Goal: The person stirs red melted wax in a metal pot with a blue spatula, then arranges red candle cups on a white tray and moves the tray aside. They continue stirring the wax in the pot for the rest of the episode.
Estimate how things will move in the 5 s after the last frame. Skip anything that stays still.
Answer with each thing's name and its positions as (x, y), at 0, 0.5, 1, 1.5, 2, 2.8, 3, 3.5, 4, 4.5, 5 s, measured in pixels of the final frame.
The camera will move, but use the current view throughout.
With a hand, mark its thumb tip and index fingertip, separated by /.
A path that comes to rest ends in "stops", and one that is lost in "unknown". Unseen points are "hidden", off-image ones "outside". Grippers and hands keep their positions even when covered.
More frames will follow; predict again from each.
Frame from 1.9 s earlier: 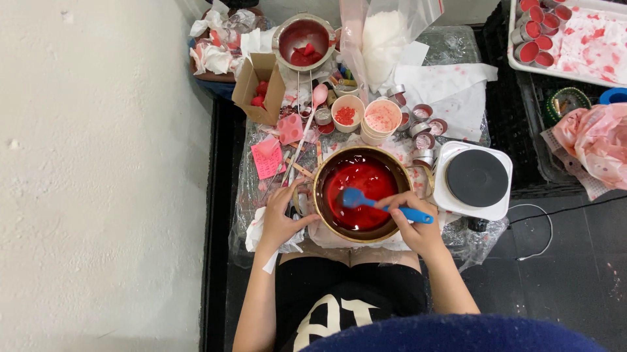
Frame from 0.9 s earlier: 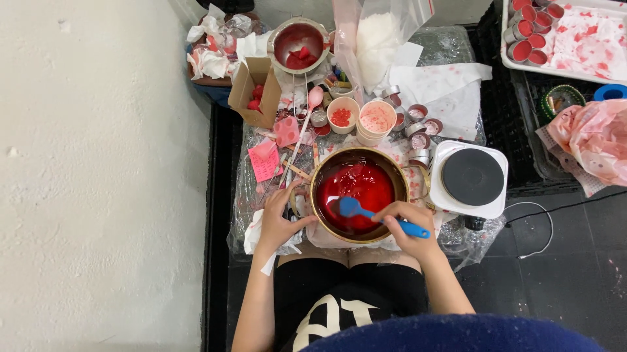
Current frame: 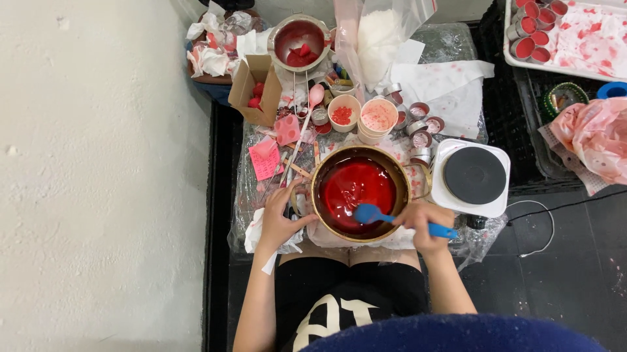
blue spatula: (404, 223) (383, 214) (390, 213) (417, 188) (419, 167) (347, 187) (340, 193) (328, 209) (378, 203) (367, 230) (389, 234)
left hand: (320, 220)/(301, 179) (320, 221)/(301, 181) (321, 221)/(301, 181) (317, 218)/(300, 181) (307, 210)/(298, 179) stops
right hand: (413, 209)/(406, 223) (387, 206)/(382, 212) (397, 205)/(392, 212) (421, 184)/(431, 181) (419, 164)/(428, 161) (348, 195)/(346, 187) (341, 204)/(340, 194) (324, 219)/(326, 211) (379, 208)/(376, 207) (360, 232)/(363, 230) (388, 230)/(384, 233)

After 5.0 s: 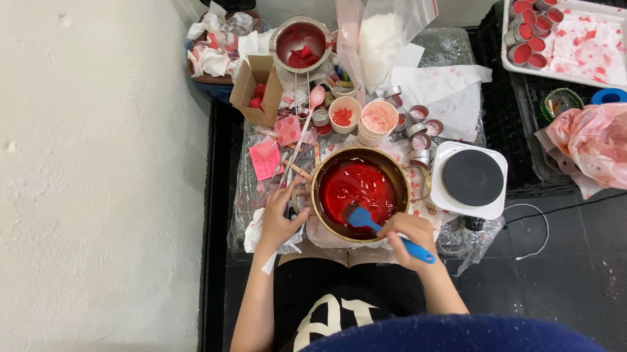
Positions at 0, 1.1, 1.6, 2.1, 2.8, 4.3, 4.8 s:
blue spatula: (390, 235) (398, 234) (402, 232) (398, 235) (378, 223) (385, 226) (396, 225)
right hand: (389, 230)/(386, 233) (398, 232)/(395, 233) (399, 226)/(397, 232) (397, 229)/(392, 234) (375, 222)/(374, 224) (388, 219)/(381, 224) (396, 216)/(391, 222)

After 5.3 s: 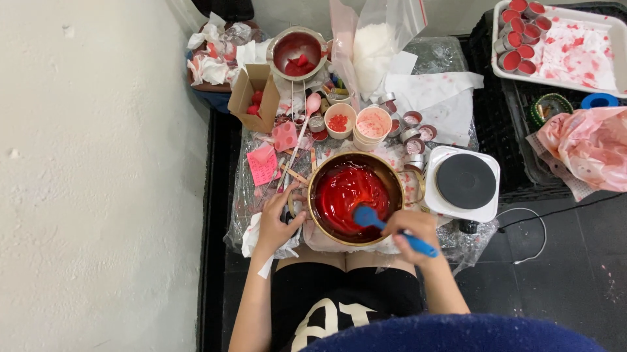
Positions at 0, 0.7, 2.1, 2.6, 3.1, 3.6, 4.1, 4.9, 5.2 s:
blue spatula: (395, 233) (367, 222) (386, 227) (395, 224) (396, 221) (401, 214) (399, 215) (371, 222) (396, 224)
right hand: (391, 229)/(392, 231) (359, 228)/(365, 227) (384, 219)/(379, 225) (395, 212)/(390, 224) (396, 207)/(388, 218) (402, 202)/(393, 211) (401, 203)/(392, 214) (367, 219)/(365, 222) (399, 212)/(394, 225)

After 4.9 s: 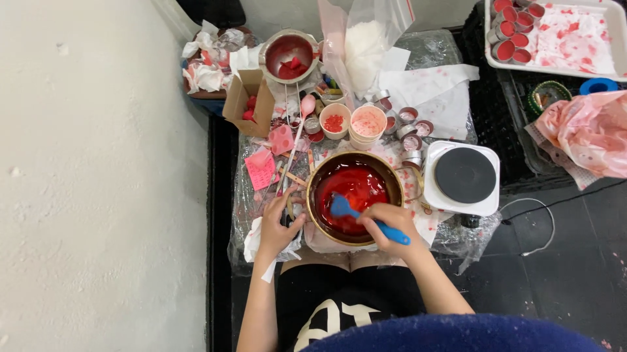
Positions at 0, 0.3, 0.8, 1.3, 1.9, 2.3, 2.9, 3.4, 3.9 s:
blue spatula: (369, 221) (395, 222) (400, 217) (394, 218) (384, 224) (365, 184) (383, 220) (396, 183) (348, 177)
right hand: (366, 218)/(364, 221) (398, 210)/(394, 223) (400, 205)/(394, 216) (392, 207)/(388, 219) (383, 211)/(382, 223) (356, 179)/(359, 179) (372, 209)/(380, 216) (379, 168)/(388, 174) (333, 173)/(347, 174)

